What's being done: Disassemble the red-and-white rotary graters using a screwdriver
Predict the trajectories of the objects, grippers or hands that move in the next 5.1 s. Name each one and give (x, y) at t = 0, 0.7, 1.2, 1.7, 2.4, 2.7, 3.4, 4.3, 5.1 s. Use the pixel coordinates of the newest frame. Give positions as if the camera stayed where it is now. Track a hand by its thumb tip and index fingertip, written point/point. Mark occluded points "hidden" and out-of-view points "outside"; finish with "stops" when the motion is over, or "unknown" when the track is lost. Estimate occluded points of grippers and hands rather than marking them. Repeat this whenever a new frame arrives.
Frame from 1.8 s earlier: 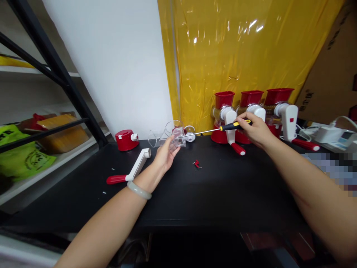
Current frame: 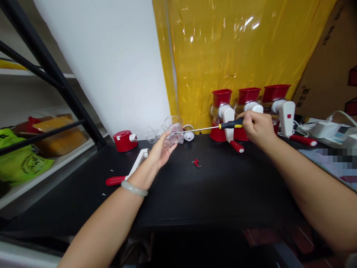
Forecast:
black and yellow screwdriver: (218, 127) (219, 124) (222, 125) (229, 121) (227, 125) stops
clear plastic grater housing: (167, 133) (170, 132) (166, 131) (176, 136) (181, 144) stops
left hand: (170, 132)/(170, 132) (168, 129)/(171, 132) (156, 125)/(151, 125) (167, 128)/(164, 130) (170, 136)/(170, 141) stops
right hand: (240, 115)/(238, 123) (241, 108)/(239, 117) (240, 115)/(240, 119) (250, 109)/(252, 113) (245, 112)/(245, 120) (244, 117)/(245, 118) (247, 115)/(246, 118) (245, 113)/(246, 121) (243, 115)/(245, 120)

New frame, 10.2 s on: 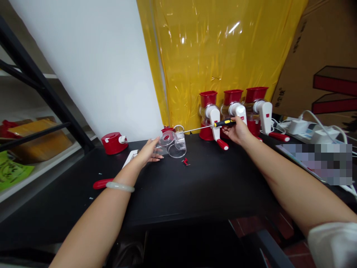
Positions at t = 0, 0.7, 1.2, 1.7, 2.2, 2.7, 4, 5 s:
right hand: (230, 119)/(231, 120) (231, 119)/(231, 119) (229, 116)/(229, 120) (233, 111)/(231, 121) (231, 117)/(231, 120) stops

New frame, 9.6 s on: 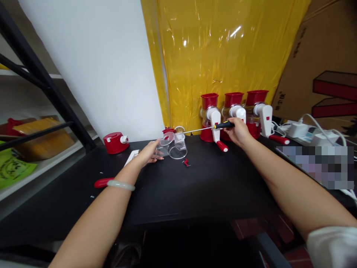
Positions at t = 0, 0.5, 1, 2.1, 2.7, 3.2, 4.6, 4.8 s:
left hand: (160, 138)/(161, 146) (160, 139)/(160, 146) (160, 138)/(161, 146) (160, 138)/(161, 146) (161, 140)/(159, 145) (165, 139)/(165, 133) (170, 144)/(167, 135) (170, 145)/(168, 135)

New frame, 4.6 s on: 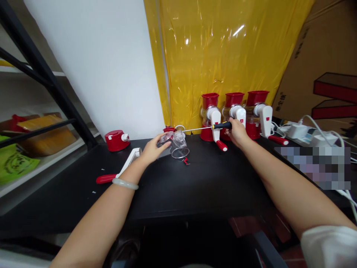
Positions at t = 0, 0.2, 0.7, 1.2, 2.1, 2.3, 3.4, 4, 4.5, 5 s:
right hand: (229, 117)/(230, 123) (230, 118)/(231, 123) (232, 116)/(232, 122) (233, 118)/(234, 121) (232, 114)/(232, 120) (232, 119)/(232, 120) (233, 122)/(233, 120) stops

